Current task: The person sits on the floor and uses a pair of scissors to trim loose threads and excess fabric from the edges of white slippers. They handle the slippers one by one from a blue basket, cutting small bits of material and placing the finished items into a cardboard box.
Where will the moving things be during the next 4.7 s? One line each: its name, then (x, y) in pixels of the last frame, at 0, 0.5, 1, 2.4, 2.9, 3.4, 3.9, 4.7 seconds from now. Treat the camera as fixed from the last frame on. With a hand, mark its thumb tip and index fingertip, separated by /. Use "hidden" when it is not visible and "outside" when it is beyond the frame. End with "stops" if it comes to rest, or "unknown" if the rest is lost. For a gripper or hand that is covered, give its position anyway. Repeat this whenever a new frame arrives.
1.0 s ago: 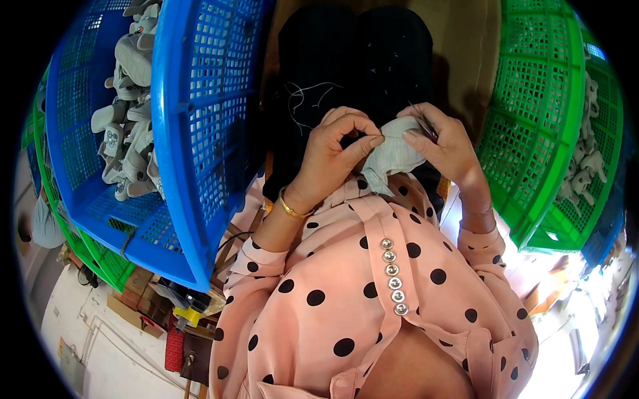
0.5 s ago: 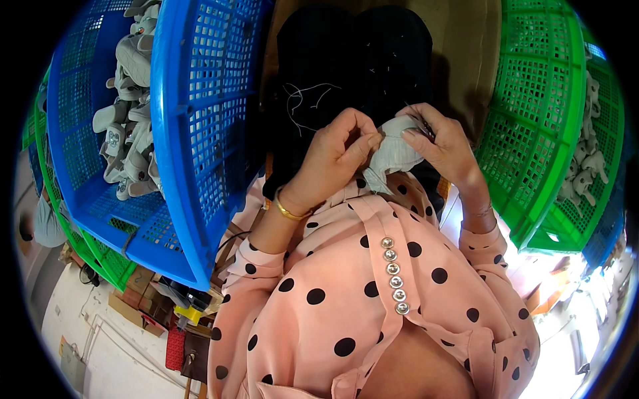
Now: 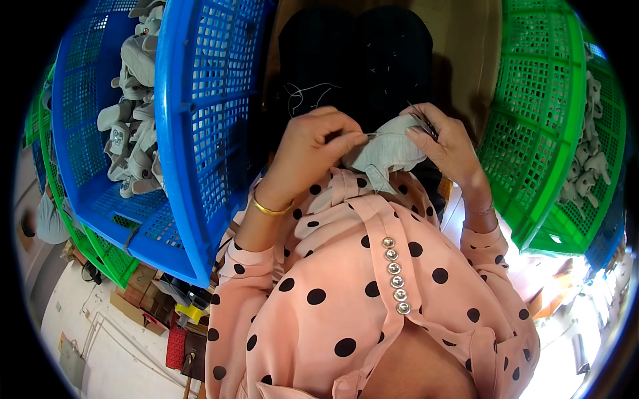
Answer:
white slipper: (389, 150) (397, 152) (405, 164) (402, 159) (396, 160) (397, 161) (395, 162) (394, 119)
small metal scissors: (426, 125) (426, 124) (431, 141) (411, 191) (417, 179) (412, 178) (415, 180) (448, 157)
left hand: (358, 138)/(360, 134) (382, 134)/(369, 132) (401, 130)/(383, 150) (371, 187)/(388, 161) (375, 183)/(377, 173) (378, 180)/(381, 174) (360, 157)/(366, 157) (387, 155)/(400, 131)
right hand: (404, 131)/(409, 113) (404, 132)/(409, 114) (418, 149)/(427, 138) (391, 198)/(398, 189) (410, 195)/(438, 184) (413, 191)/(439, 186) (411, 195)/(435, 183) (428, 168)/(436, 148)

